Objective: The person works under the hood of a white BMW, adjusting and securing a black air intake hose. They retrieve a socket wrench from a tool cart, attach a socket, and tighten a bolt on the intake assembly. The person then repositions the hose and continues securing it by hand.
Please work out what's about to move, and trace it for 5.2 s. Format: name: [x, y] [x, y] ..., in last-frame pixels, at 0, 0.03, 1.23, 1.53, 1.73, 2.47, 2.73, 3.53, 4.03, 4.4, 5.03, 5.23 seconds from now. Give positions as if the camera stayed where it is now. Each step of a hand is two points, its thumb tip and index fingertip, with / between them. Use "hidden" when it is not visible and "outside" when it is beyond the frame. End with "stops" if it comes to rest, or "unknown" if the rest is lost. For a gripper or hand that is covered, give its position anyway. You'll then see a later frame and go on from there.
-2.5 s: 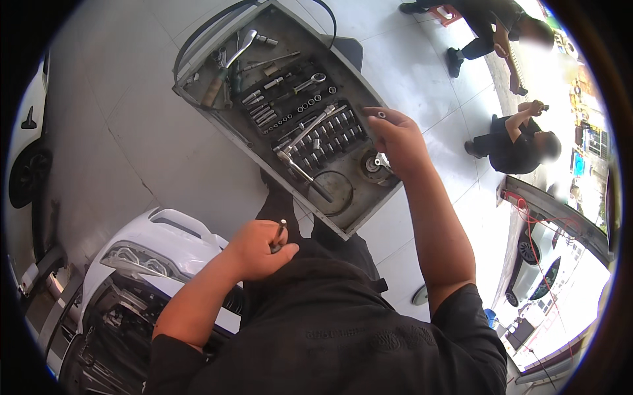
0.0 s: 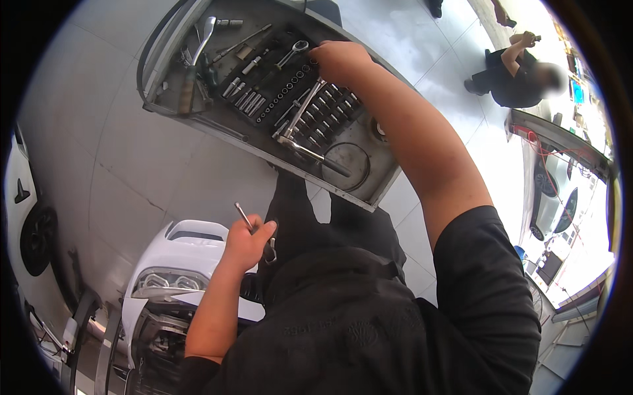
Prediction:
black-handled socket driver: [247, 221] [248, 221] [254, 219] [294, 243] [347, 275] [387, 335] [375, 352] [346, 358] [335, 351] [330, 349] [297, 357] [301, 358]
small chrome ratchet wrench: [270, 249] [271, 249] [276, 247] [299, 291] hidden hidden hidden [386, 356] [357, 142] [357, 160] hidden hidden
small chrome socket: hidden hidden [331, 89] [308, 208] [357, 269] [394, 357] [379, 372] [323, 371] [317, 356] [303, 354] [286, 358] [289, 359]
left hand: [272, 225]/[259, 239] [272, 225]/[259, 239] [281, 223]/[266, 236] [321, 255]/[298, 268] [368, 283]/[346, 299] [397, 334]/[387, 338] [388, 347]/[383, 349] [333, 362]/[344, 360] [326, 349]/[338, 350] [316, 347]/[331, 346] [301, 368]/[296, 369] [301, 369]/[293, 370]
right hand: [325, 63]/[315, 58] [328, 63]/[318, 56] [344, 103]/[345, 101] [334, 199]/[327, 188] [377, 256]/[372, 251] [400, 358]/[395, 356] [381, 376]/[374, 374] [388, 356]/[382, 357] [362, 150]/[360, 140] [357, 174]/[350, 154] [311, 358]/[307, 358] [310, 359]/[307, 359]

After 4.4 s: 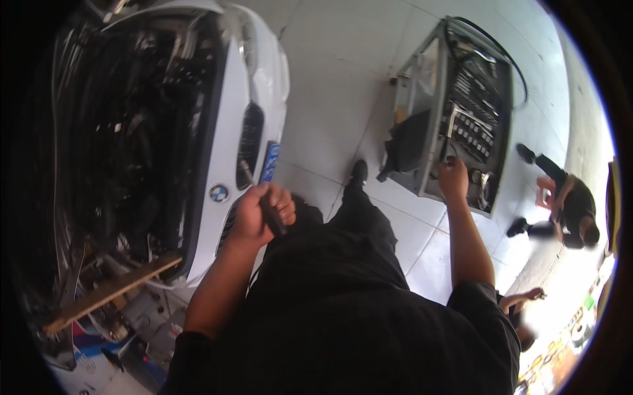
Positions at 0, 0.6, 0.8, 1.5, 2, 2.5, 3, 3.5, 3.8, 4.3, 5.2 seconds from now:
black-handled socket driver: [264, 204] [196, 187] [189, 197] [172, 200] [165, 207] [158, 204] [154, 201] [146, 204] [150, 201] [140, 200] [168, 153]
small chrome socket: [244, 168] [195, 168] [183, 181] [164, 195] [156, 208] [154, 205] [148, 199] [134, 200] [137, 196] [128, 187] hidden
long dark bolt: hidden hidden hidden hidden [130, 212] [104, 215] [114, 200] [126, 200] [129, 195] [127, 184] [155, 133]
left hand: [264, 182]/[270, 204] [164, 209]/[162, 202] [158, 213]/[154, 203] [139, 214]/[138, 205] [125, 211]/[128, 203] [102, 212]/[100, 207] [112, 197]/[108, 188] [116, 193]/[120, 184] [119, 187]/[123, 179] [118, 179]/[124, 170] [154, 133]/[161, 134]
right hand: [440, 165]/[447, 157] [197, 209]/[193, 204] [190, 212]/[187, 209] [175, 209]/[176, 209] [169, 212]/[169, 210] [160, 209]/[158, 204] [157, 210]/[156, 205] [161, 211]/[164, 203] [164, 210]/[167, 202] [144, 209]/[146, 209] [170, 158]/[177, 157]

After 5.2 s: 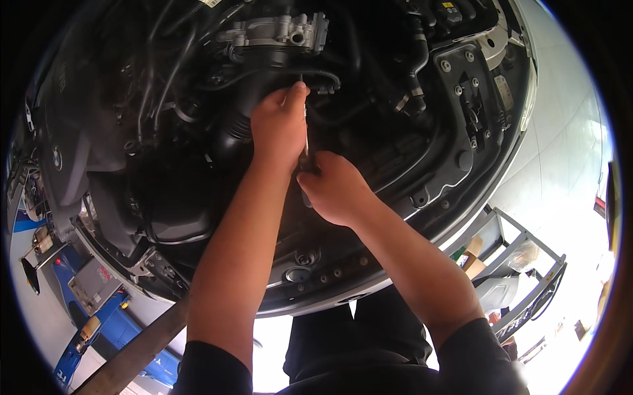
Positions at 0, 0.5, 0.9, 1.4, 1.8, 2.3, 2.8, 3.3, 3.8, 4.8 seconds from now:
black-handled socket driver: [306, 158] [313, 148] [312, 151] [299, 141] [289, 134] [286, 127] [295, 126] [295, 123] stops
small chrome socket: hidden hidden hidden hidden [293, 88] [290, 84] [294, 82] [297, 74] stops
long dark bolt: [301, 79] [301, 63] [305, 62] [301, 62] [295, 73] [292, 69] [295, 65] stops
left hand: [303, 83]/[307, 93] [306, 72]/[305, 91] [310, 71]/[303, 83] [306, 70]/[298, 81] [242, 168]/[238, 159] [265, 184]/[262, 183] [281, 214]/[274, 208] [266, 226]/[260, 222] [271, 229]/[265, 228] [272, 222]/[266, 224]
right hand: [306, 177]/[316, 178] [305, 157]/[316, 159] [301, 158]/[308, 158] [294, 153]/[299, 153] [287, 136]/[278, 130] [294, 123]/[281, 128] [304, 119]/[285, 128] [298, 117]/[284, 128] [297, 119]/[289, 130] [298, 109]/[284, 122]

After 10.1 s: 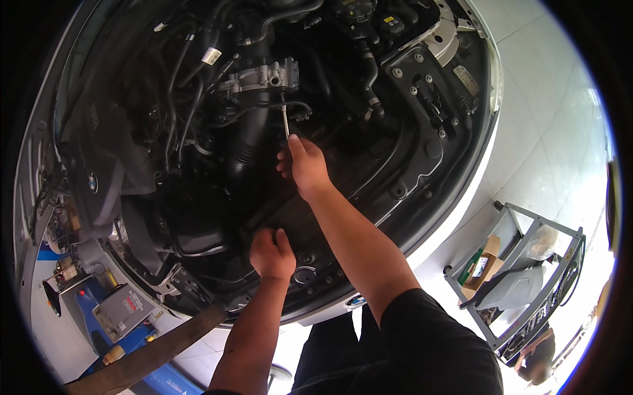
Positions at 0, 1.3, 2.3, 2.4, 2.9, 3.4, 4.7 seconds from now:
black-handled socket driver: [288, 140] [293, 138] [290, 138] [291, 138] [294, 134] [293, 132] [306, 135]
small chrome socket: [284, 109] [288, 106] [287, 106] [288, 104] [291, 103] [290, 103] [297, 97]
left hand: [280, 230]/[276, 236] [287, 229]/[280, 236] [287, 231]/[280, 235] [287, 230]/[281, 235] [287, 230]/[281, 235] [264, 248]/[257, 241] [240, 257]/[237, 254]
right hand: [289, 135]/[283, 142] [297, 128]/[289, 139] [291, 131]/[285, 137] [294, 130]/[286, 138] [294, 129]/[286, 138] [292, 127]/[286, 136] [303, 128]/[299, 128]

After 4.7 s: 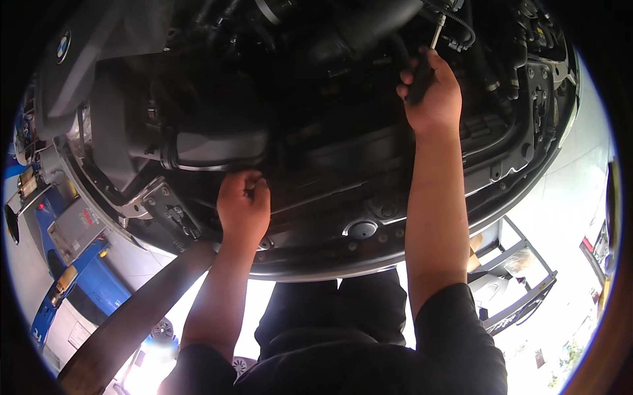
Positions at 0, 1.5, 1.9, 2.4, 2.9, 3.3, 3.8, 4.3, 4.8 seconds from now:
black-handled socket driver: [426, 61] [508, 155] [542, 138] [545, 145] hidden hidden hidden hidden hidden
small chrome socket: [441, 20] hidden [559, 120] hidden hidden hidden hidden hidden hidden
left hand: [258, 181]/[254, 176] [476, 178]/[491, 147] [368, 100]/[359, 100] [335, 105]/[327, 106] [335, 102]/[327, 103] [337, 102]/[329, 104] [337, 103]/[330, 105] [339, 104]/[331, 106] [340, 107]/[332, 110]
right hand: [430, 53]/[417, 49] [479, 173]/[468, 160] [546, 147]/[536, 147] [546, 149]/[538, 151] [535, 153]/[533, 153] [538, 151]/[532, 137] [536, 149]/[536, 128] [538, 157]/[534, 138] [536, 169]/[534, 156]

